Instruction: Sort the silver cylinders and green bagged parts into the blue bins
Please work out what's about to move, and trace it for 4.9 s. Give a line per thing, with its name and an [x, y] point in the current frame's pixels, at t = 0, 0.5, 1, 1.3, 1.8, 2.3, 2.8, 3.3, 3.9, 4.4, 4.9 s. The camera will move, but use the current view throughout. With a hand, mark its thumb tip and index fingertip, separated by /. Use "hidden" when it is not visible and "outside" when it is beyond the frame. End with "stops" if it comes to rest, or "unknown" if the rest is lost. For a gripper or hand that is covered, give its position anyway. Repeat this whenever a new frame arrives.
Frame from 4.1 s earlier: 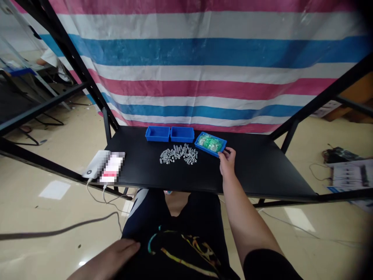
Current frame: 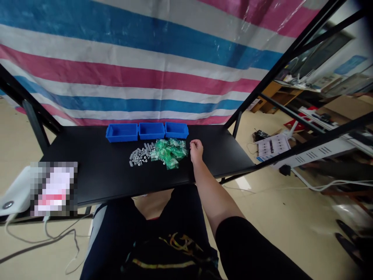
green bagged part: hidden hidden hidden [180, 147] [182, 145] [190, 141] [186, 139] [179, 129] [175, 133] hidden hidden
green bagged part: hidden hidden hidden hidden hidden [187, 150] hidden hidden [187, 152] [176, 131] [174, 131]
right hand: [190, 144]/[190, 143] [190, 144]/[189, 143] [184, 146]/[183, 142] [178, 148]/[176, 145] [180, 147]/[180, 141] [192, 140]/[192, 141] [185, 146]/[185, 143] [180, 135]/[181, 131] [187, 155]/[184, 149] [179, 134]/[182, 136] [177, 143]/[175, 140]

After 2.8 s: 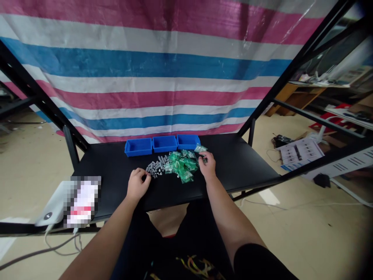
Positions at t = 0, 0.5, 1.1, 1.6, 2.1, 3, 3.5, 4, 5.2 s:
green bagged part: [200, 149] [193, 140] [189, 144] hidden hidden hidden hidden hidden hidden
green bagged part: hidden hidden [202, 163] [190, 142] [188, 142] hidden hidden hidden hidden
green bagged part: hidden hidden hidden hidden hidden [185, 154] [187, 144] [187, 140] hidden
right hand: [200, 157]/[200, 154] [194, 146]/[195, 142] [203, 166]/[198, 160] [193, 145]/[196, 147] [191, 154]/[190, 151] [183, 157]/[183, 152] [190, 143]/[189, 145] [191, 148]/[191, 143] [191, 148]/[192, 145]

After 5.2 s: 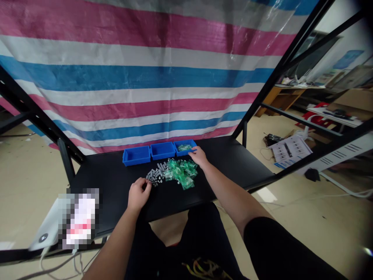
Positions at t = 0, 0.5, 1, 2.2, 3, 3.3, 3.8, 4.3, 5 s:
green bagged part: [192, 165] [195, 161] [183, 148] hidden hidden hidden hidden hidden hidden
green bagged part: hidden hidden hidden [189, 167] [187, 161] [197, 138] hidden hidden hidden
green bagged part: hidden hidden hidden [194, 174] [194, 174] [194, 174] [192, 174] [191, 146] [186, 146]
right hand: [189, 153]/[190, 150] [194, 165]/[194, 160] [186, 151]/[184, 148] [184, 148]/[182, 149] [188, 159]/[189, 158] [195, 141]/[196, 140] [192, 173]/[189, 166] [193, 148]/[192, 145] [188, 147]/[187, 149]

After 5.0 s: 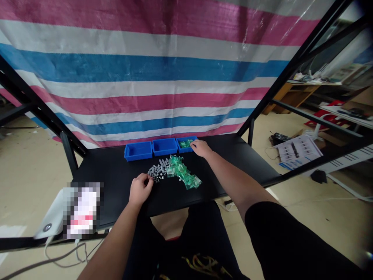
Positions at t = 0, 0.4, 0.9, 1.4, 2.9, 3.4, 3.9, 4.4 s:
green bagged part: [195, 182] [194, 181] [195, 165] [190, 156] hidden hidden hidden hidden
green bagged part: hidden hidden hidden hidden [186, 152] [187, 156] [184, 144] hidden
right hand: [191, 144]/[190, 146] [195, 181]/[191, 170] [192, 166]/[196, 166] [188, 151]/[193, 152] [199, 141]/[196, 140] [187, 160]/[187, 154] [189, 141]/[185, 141] [182, 150]/[179, 147]

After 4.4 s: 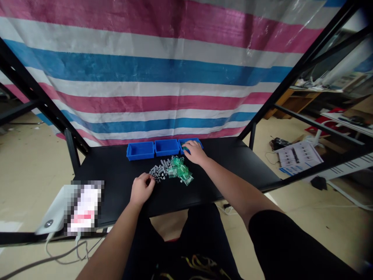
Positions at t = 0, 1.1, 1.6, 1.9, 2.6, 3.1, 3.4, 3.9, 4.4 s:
green bagged part: hidden [198, 170] [196, 170] [195, 157] [187, 145] hidden hidden hidden hidden
green bagged part: hidden hidden hidden hidden [182, 171] [187, 169] [179, 159] [186, 144] hidden
right hand: [184, 151]/[181, 148] [198, 145]/[194, 145] [197, 168]/[197, 160] [196, 155]/[197, 153] [187, 147]/[187, 146] [187, 171]/[185, 164] [184, 154]/[185, 153] [191, 146]/[187, 147] [192, 180]/[191, 173]

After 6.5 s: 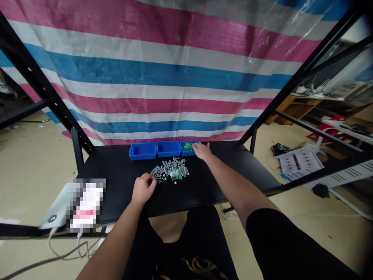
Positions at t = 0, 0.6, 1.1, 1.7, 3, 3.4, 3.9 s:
green bagged part: [175, 174] [175, 174] [192, 147] hidden hidden hidden hidden
left hand: [155, 178]/[155, 182] [155, 178]/[155, 182] [155, 178]/[155, 182] [154, 178]/[155, 181] [164, 184]/[159, 166] [167, 186]/[160, 161] [170, 184]/[168, 163]
right hand: [193, 145]/[191, 146] [177, 174]/[176, 170] [192, 148]/[190, 147] [187, 158]/[186, 151] [165, 178]/[166, 161] [165, 180]/[166, 163] [166, 180]/[165, 166]

